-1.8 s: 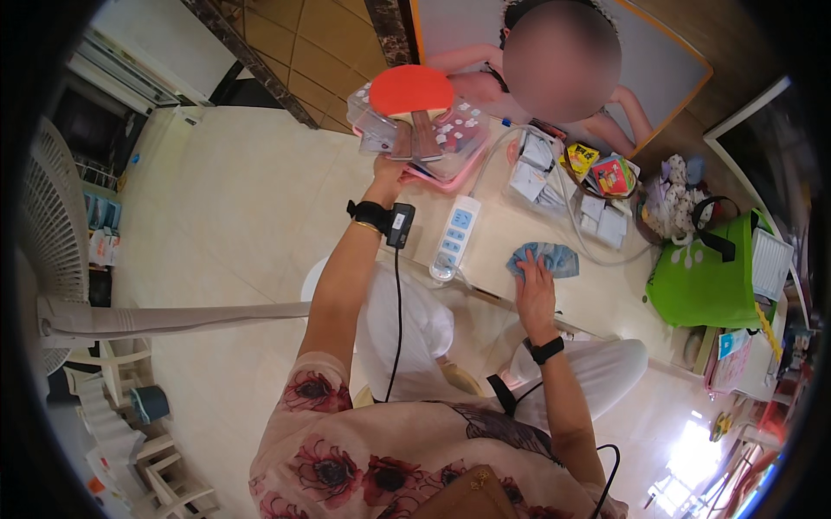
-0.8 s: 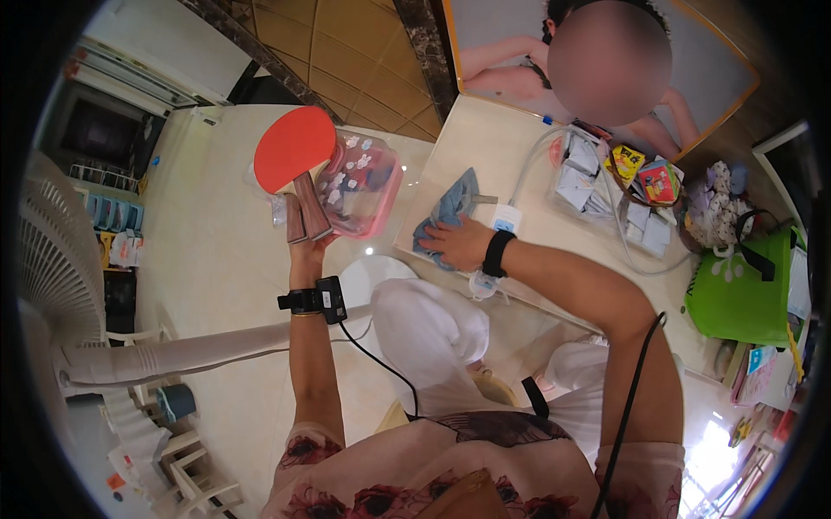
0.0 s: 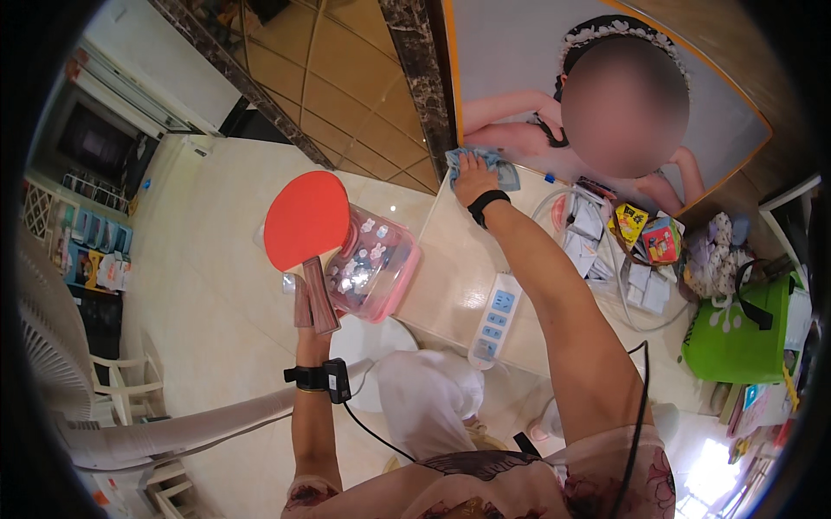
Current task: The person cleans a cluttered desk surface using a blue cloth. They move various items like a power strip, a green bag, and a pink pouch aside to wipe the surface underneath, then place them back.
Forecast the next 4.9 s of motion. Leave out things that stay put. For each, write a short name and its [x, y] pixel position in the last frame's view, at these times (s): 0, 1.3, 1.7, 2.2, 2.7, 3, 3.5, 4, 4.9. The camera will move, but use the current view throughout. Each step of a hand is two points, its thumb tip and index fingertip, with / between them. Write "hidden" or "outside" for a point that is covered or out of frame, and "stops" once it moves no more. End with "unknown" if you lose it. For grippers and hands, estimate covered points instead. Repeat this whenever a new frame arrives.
blue cloth: [482, 167] [427, 275] [467, 185] [447, 252] [453, 243] [461, 210] [455, 251] [519, 184] [612, 254]
clear and pink box with red paddles: [351, 259] [339, 264] [341, 264] [341, 257] [348, 260] [343, 250] [354, 256] [416, 235] [448, 176]
left hand: [290, 277]/[324, 265] [293, 276]/[311, 262] [292, 276]/[307, 259] [292, 278]/[310, 269] [295, 274]/[317, 263] [298, 275]/[313, 265] [312, 275]/[326, 268] [378, 257]/[383, 249] [447, 209]/[450, 201]
right hand: [457, 179]/[465, 153] [411, 312]/[394, 303] [452, 201]/[446, 179] [434, 288]/[417, 261] [448, 272]/[427, 254] [449, 234]/[430, 214] [458, 284]/[430, 273] [500, 189]/[516, 179] [628, 269]/[629, 252]

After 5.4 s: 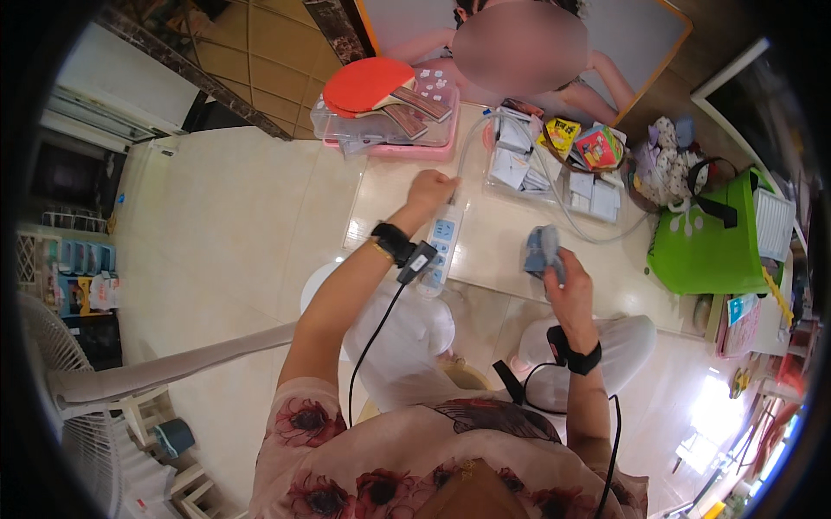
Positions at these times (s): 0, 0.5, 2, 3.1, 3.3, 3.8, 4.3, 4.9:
blue cloth: [543, 252] [484, 227] [480, 200] [494, 251] [494, 251] [474, 197] [429, 198] [520, 255]
clear and pink box with red paddles: [390, 114] [390, 114] [390, 114] [398, 110] [412, 111] stops
white and blue power strip: [439, 249] [421, 255] [410, 250] [409, 272] [414, 270] [423, 262] [393, 262] [395, 226]
left hand: [452, 177]/[442, 178] [428, 180]/[422, 179] [427, 192]/[416, 194] [339, 137]/[348, 134] [361, 152]/[366, 162] [433, 188]/[434, 202] [394, 195]/[402, 207] [436, 139]/[431, 143]
right hand: [551, 272]/[557, 252] [472, 240]/[473, 217] [475, 210]/[481, 190] [436, 256]/[441, 241] [453, 265]/[459, 242] [464, 207]/[475, 184] [422, 218]/[422, 197] [520, 278]/[522, 257]

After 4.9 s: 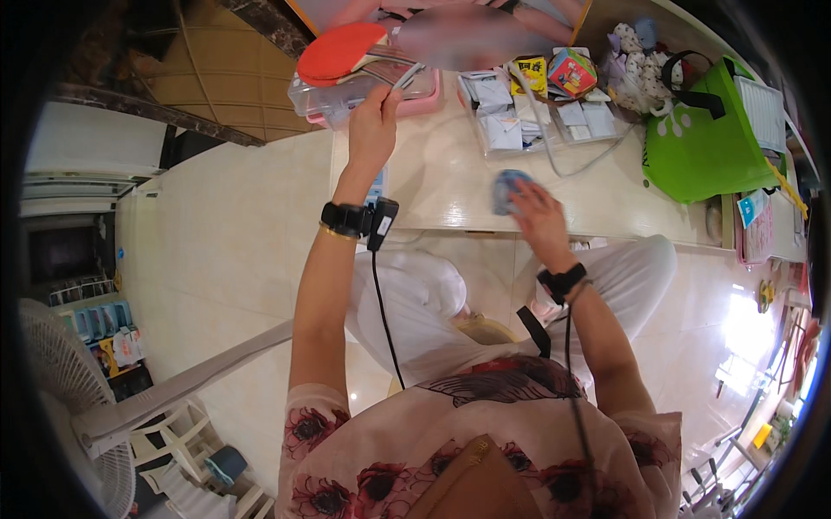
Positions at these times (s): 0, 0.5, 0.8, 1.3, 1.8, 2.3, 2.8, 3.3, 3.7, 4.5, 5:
blue cloth: [512, 192] [564, 185] [563, 185] [531, 195] [542, 180] [592, 200] [637, 147] [531, 76] [521, 69] [576, 86] [513, 81]
white and blue power strip: [374, 188] [399, 196] [370, 187] [361, 183] [351, 180] stops
clear tray of folded papers and packets: [539, 106] [539, 106] [539, 106] [539, 106] [533, 98] [526, 127] [488, 151] [472, 164] [459, 165] [463, 169] [471, 163]
small blue clip: [445, 60] [445, 60] [445, 60] [445, 60] [445, 60] [445, 60] [445, 60] [445, 60] [445, 60] [445, 60] [461, 55]
left hand: [392, 93]/[390, 99] [348, 99]/[358, 113] [335, 92]/[343, 104] [384, 85]/[369, 79] [463, 122]/[465, 125] [446, 153]/[452, 156] [407, 188]/[412, 188] [400, 214]/[399, 216] [394, 223]/[393, 225] [396, 221]/[392, 224] [404, 215]/[387, 213]
right hand: [518, 216]/[514, 194] [559, 206]/[565, 185] [558, 206]/[565, 184] [518, 215]/[522, 190] [533, 201]/[540, 178] [589, 210]/[592, 194] [632, 154]/[635, 137] [536, 95]/[528, 79] [541, 87]/[529, 72] [586, 104]/[582, 93] [484, 67]/[481, 61]

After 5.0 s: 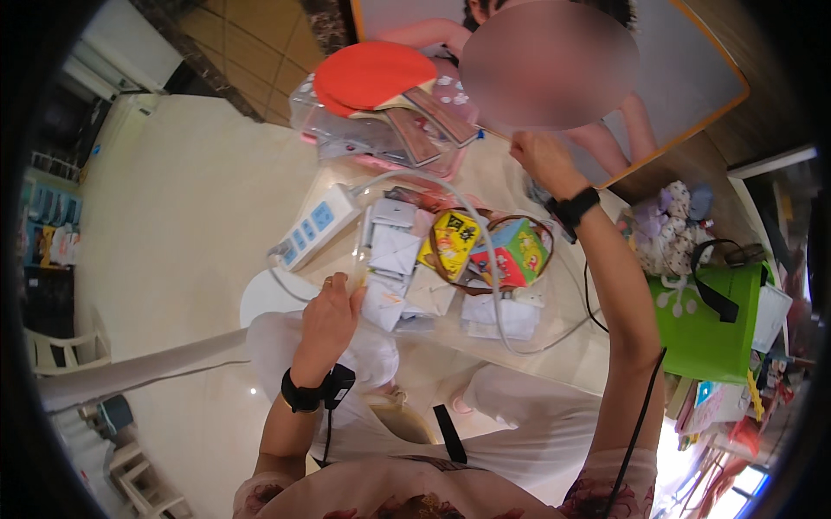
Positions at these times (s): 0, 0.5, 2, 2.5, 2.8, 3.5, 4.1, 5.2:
blue cloth: [541, 199] [541, 199] [544, 181] [480, 150] [559, 200] [553, 181] [614, 202] [563, 247]
small blue clip: [499, 138] [523, 144] hidden hidden hidden hidden hidden hidden
left hand: [357, 293]/[340, 283] [321, 264]/[297, 200] [417, 448]/[463, 396] [476, 370]/[497, 344] [465, 361]/[491, 334] [464, 362]/[491, 335] [475, 360]/[494, 337] [464, 357]/[484, 338]
right hand: [515, 160]/[515, 151] [522, 155]/[517, 141] [548, 207]/[536, 184] [500, 173]/[482, 155] [573, 225]/[560, 205] [558, 204]/[552, 186] [598, 202]/[599, 205] [569, 263]/[567, 245]

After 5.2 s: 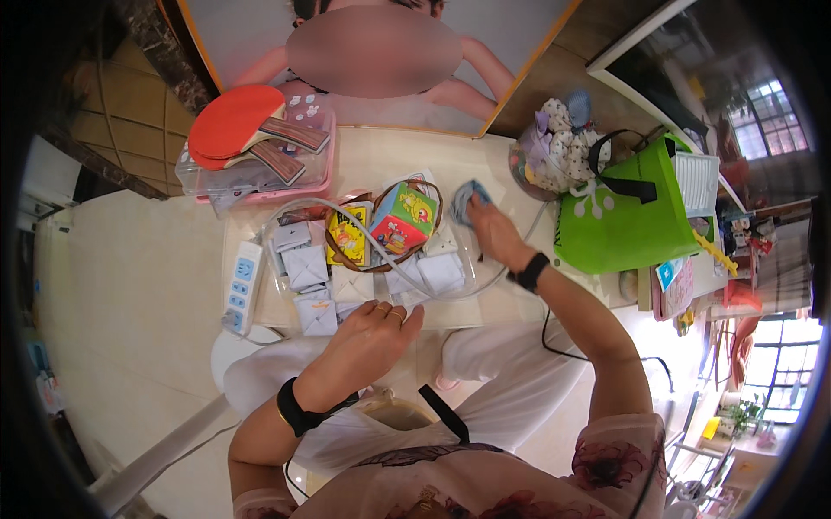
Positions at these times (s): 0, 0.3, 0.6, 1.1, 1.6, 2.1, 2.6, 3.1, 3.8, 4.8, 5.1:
blue cloth: [470, 204] [462, 151] [500, 208] [472, 154] [438, 155] [406, 148] [486, 209] [514, 231] [487, 243] [530, 330] [524, 332]
clear tray of folded papers and packets: [369, 253] [369, 253] [369, 253] [369, 253] [369, 253] [369, 253] [369, 253] [369, 253] [369, 253] [373, 222] [379, 227]
left hand: [407, 335]/[418, 311] [415, 333]/[423, 311] [412, 333]/[419, 310] [415, 334]/[425, 309] [405, 352]/[419, 317] [407, 342]/[423, 311] [408, 346]/[424, 319] [410, 331]/[414, 311] [340, 268]/[329, 248] [301, 274]/[299, 277] [316, 286]/[323, 282]
right hand: [484, 216]/[476, 201] [476, 174]/[468, 153] [503, 231]/[500, 209] [475, 178]/[479, 161] [439, 166]/[438, 158] [422, 159]/[410, 148] [494, 226]/[488, 209] [509, 246]/[515, 230] [495, 259]/[485, 246] [566, 319]/[558, 307] [556, 328]/[553, 323]

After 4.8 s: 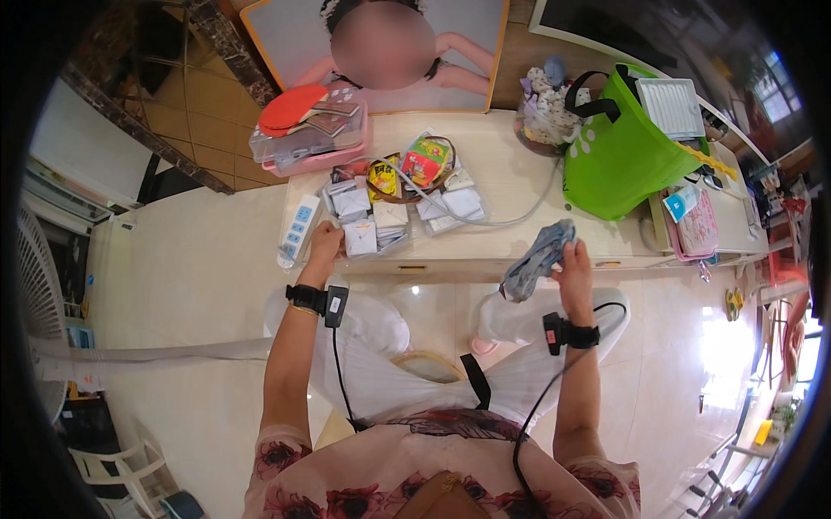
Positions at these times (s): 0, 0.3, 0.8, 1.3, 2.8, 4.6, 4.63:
blue cloth: [539, 258] [531, 256] [491, 248] [505, 205] hidden [466, 229] [465, 230]
clear tray of folded papers and packets: [403, 196] [405, 195] [417, 186] [437, 174] [418, 149] [430, 157] [430, 157]
flat pink pouch: hidden hidden hidden [341, 187] [341, 187] [356, 218] [357, 218]
left hand: [340, 230]/[339, 232] [351, 231]/[357, 228] [364, 235]/[371, 215] [388, 212]/[400, 198] [373, 182]/[378, 163] [363, 248]/[351, 216] [360, 246]/[349, 216]
right hand: [569, 241]/[562, 235] [559, 247]/[557, 246] [478, 272]/[485, 252] [461, 205]/[468, 196] [410, 191]/[404, 174] [460, 256]/[461, 237] [460, 256]/[460, 238]

